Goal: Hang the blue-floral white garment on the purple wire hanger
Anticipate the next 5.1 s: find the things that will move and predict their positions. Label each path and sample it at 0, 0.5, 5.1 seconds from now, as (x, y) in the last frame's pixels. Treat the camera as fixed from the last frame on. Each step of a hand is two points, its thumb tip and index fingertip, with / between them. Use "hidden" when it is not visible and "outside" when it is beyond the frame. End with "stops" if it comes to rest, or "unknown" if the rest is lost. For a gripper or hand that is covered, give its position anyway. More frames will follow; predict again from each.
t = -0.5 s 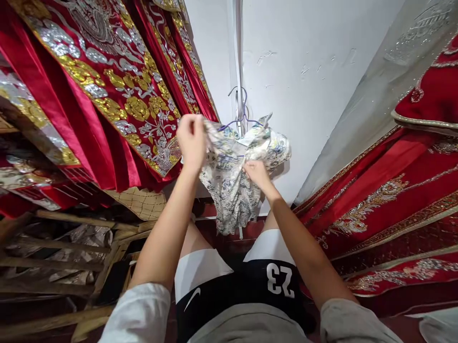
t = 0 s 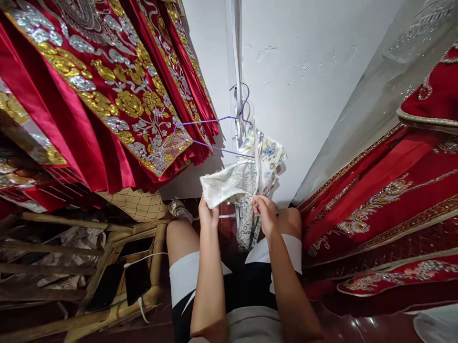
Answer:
blue-floral white garment: (248, 183) (264, 221) (233, 184)
left hand: (206, 190)/(209, 192) (265, 206)/(266, 212) (233, 208)/(237, 201)
right hand: (255, 198)/(254, 206) (268, 192)/(254, 201) (246, 202)/(247, 211)

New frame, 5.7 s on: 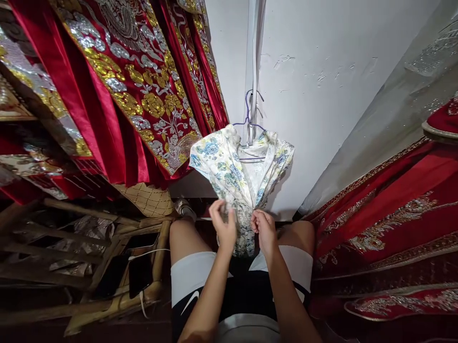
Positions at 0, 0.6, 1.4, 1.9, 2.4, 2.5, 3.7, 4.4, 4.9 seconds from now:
blue-floral white garment: (240, 183) (248, 182) (241, 174) (247, 195) (252, 223) (256, 224) (242, 193) (241, 201) (258, 188)
left hand: (231, 209)/(225, 203) (251, 216)/(253, 224) (192, 128)/(197, 133) (212, 191)/(214, 195) (244, 197)/(252, 191) (243, 200)/(253, 198) (197, 161)/(202, 159) (212, 145)/(218, 148) (202, 134)/(204, 136)
right hand: (253, 212)/(253, 220) (253, 144)/(250, 148) (250, 176)/(250, 185) (247, 211)/(248, 221) (253, 198)/(245, 203) (251, 208)/(247, 206) (267, 168)/(260, 167) (276, 164)/(269, 145) (290, 150)/(291, 155)

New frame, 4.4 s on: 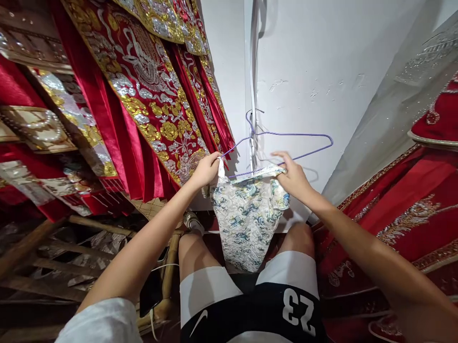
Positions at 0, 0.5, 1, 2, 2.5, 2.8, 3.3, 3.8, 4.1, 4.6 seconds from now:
blue-floral white garment: (248, 212) (262, 198) (256, 195) (250, 195) (183, 247) (244, 199) (245, 202) (247, 202) (251, 203) (247, 198)
purple wire hanger: (258, 150) (250, 144) (248, 144) (223, 142) (211, 196) (264, 145) (251, 158) (261, 154) stops
left hand: (218, 160)/(224, 163) (209, 151)/(210, 153) (215, 153)/(212, 157) (217, 141)/(218, 145) (246, 152)/(251, 156) unknown
right hand: (278, 175)/(270, 157) (290, 161)/(292, 165) (290, 158)/(280, 161) (274, 194)/(251, 175) (253, 200)/(249, 164) (283, 171)/(292, 144) (275, 180)/(275, 155) (265, 216)/(261, 225) (260, 217)/(265, 232) (262, 218)/(263, 228)

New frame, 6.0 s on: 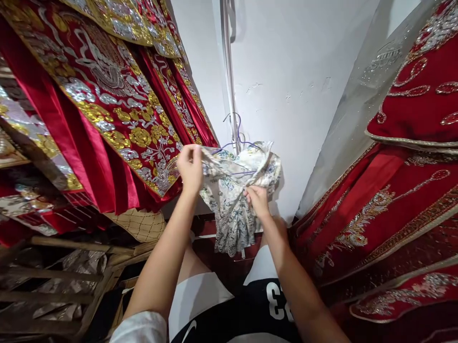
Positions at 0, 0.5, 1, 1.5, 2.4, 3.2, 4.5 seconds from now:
blue-floral white garment: (236, 193) (247, 198) (239, 243) (236, 228) (240, 210) (247, 205) (250, 190)
purple wire hanger: (237, 154) (237, 154) (237, 154) (237, 154) (246, 155) (237, 151) (239, 136)
left hand: (198, 149)/(200, 154) (208, 205)/(209, 209) (238, 210)/(238, 200) (229, 223)/(228, 209) (199, 183)/(197, 187) (200, 159)/(204, 156) (214, 145)/(211, 153)
right hand: (246, 190)/(245, 198) (252, 216)/(250, 224) (251, 204)/(236, 215) (235, 196)/(233, 195) (267, 176)/(264, 179) (284, 170)/(286, 160) (300, 159)/(276, 152)

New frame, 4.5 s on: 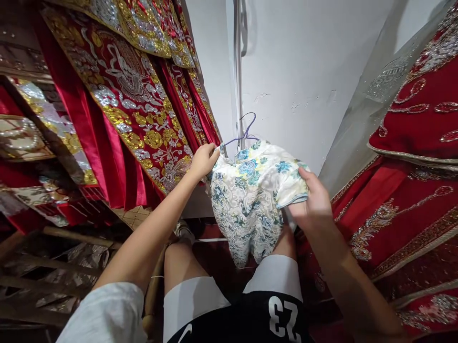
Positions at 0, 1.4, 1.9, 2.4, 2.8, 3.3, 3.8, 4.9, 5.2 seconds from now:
blue-floral white garment: (252, 193) (227, 214) (228, 211) (228, 205) (230, 204) (229, 206) (238, 202) (238, 203) (235, 191)
purple wire hanger: (244, 141) hidden (231, 160) stops
right hand: (302, 166)/(280, 159) (246, 231)/(240, 246) (239, 228)/(243, 243) (238, 229)/(239, 242) (243, 229)/(244, 243) (242, 227)/(245, 241) (240, 231)/(241, 243) (242, 162)/(241, 171) (245, 180)/(244, 187)

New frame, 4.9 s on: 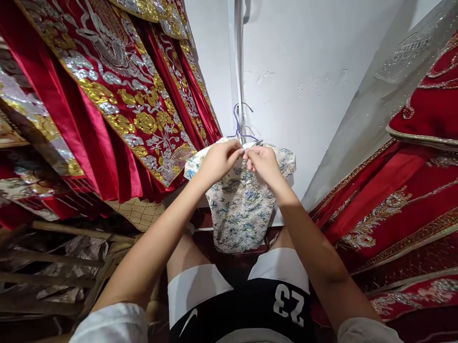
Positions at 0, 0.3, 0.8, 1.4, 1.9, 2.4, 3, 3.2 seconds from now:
blue-floral white garment: (241, 195) (238, 183) (237, 203) (244, 252) (245, 222) (240, 208) (248, 204) (245, 204)
purple wire hanger: (240, 138) (240, 138) (240, 138) (240, 138) (240, 138) (240, 138) (248, 154) (246, 154)
left hand: (242, 154)/(243, 154) (208, 135)/(209, 141) (195, 208)/(196, 210) (251, 224)/(252, 228) (229, 225)/(232, 223) (197, 193)/(199, 194) (202, 179)/(206, 182) (205, 174)/(203, 177)
right hand: (246, 152)/(244, 161) (248, 171)/(247, 179) (253, 217)/(253, 225) (250, 204)/(234, 215) (253, 186)/(244, 169) (269, 169)/(265, 171) (276, 176)/(274, 177) (277, 176)/(275, 177)

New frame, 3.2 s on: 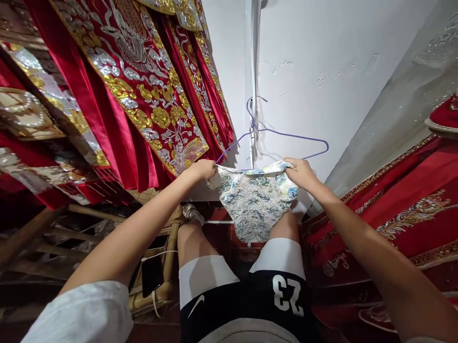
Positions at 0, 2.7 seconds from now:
blue-floral white garment: (255, 199) (265, 174)
purple wire hanger: (258, 148) (243, 118)
left hand: (216, 168)/(214, 170) (224, 135)/(222, 142)
right hand: (289, 172)/(287, 173) (310, 111)/(295, 100)

